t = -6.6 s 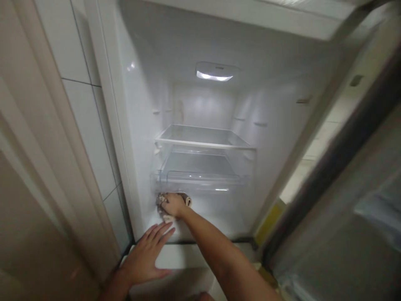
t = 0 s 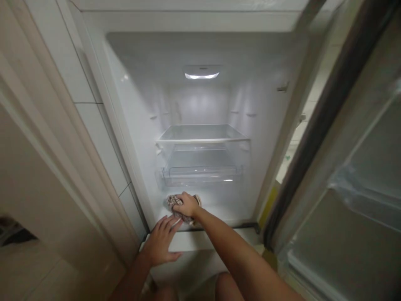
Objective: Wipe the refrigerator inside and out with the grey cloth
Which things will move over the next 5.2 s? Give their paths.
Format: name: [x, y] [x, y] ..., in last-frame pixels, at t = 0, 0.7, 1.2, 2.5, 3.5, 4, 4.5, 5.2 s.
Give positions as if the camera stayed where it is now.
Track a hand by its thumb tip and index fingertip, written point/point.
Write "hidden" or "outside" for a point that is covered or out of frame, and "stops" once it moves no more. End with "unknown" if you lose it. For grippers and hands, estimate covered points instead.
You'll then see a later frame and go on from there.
grey patterned cloth: [182, 206] [186, 200] [189, 196] [205, 195] [225, 196] [203, 195] [181, 195] [229, 200]
left hand: [179, 254]/[182, 221] [180, 256]/[183, 221] [181, 254]/[183, 220] [180, 256]/[184, 221] [179, 248]/[182, 221] [178, 241]/[184, 222] [180, 255]/[183, 221] [180, 248]/[183, 221]

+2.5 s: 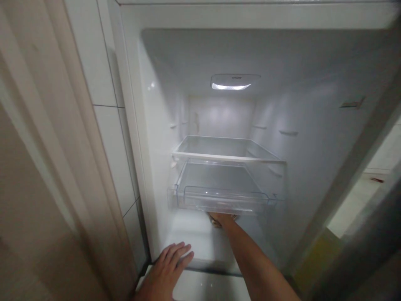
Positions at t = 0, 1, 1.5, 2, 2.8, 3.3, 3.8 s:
grey patterned cloth: [219, 220] [245, 227] [217, 221] [191, 216] [250, 234] [240, 220] [193, 222]
left hand: outside/[194, 255] [184, 294]/[192, 256] [183, 282]/[194, 256] outside/[193, 255] [187, 295]/[193, 257] outside/[194, 256] [187, 300]/[193, 256]
right hand: [201, 208]/[204, 207] [233, 220]/[232, 218] unknown

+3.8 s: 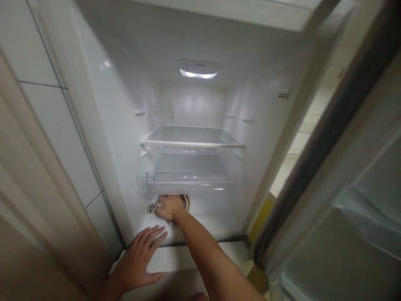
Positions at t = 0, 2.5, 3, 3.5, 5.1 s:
grey patterned cloth: [169, 206] hidden hidden [165, 208] [195, 254]
left hand: [162, 269]/[168, 233] [161, 269]/[168, 234] [160, 250]/[168, 235] [163, 269]/[169, 233] [180, 229]/[178, 227]

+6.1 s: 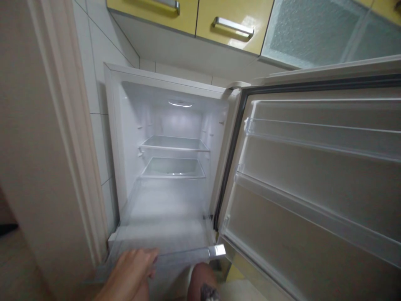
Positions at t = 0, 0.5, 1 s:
grey patterned cloth: [209, 293] [203, 256] [167, 208]
clear plastic drawer: [165, 230] [155, 257] [156, 263]
left hand: [145, 268]/[153, 265] [143, 290]/[152, 288] [152, 286]/[160, 284]
right hand: [187, 259]/[187, 251] [203, 257]/[201, 243] [162, 202]/[166, 196]

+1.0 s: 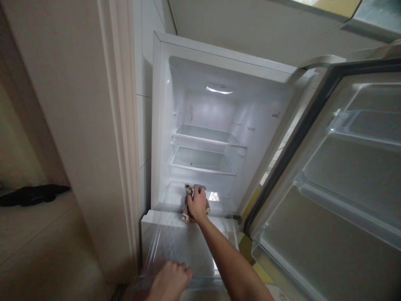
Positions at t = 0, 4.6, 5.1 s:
grey patterned cloth: [195, 201] [202, 159] [197, 205]
left hand: [181, 277]/[188, 276] [200, 152]/[207, 143] [193, 207]/[195, 195]

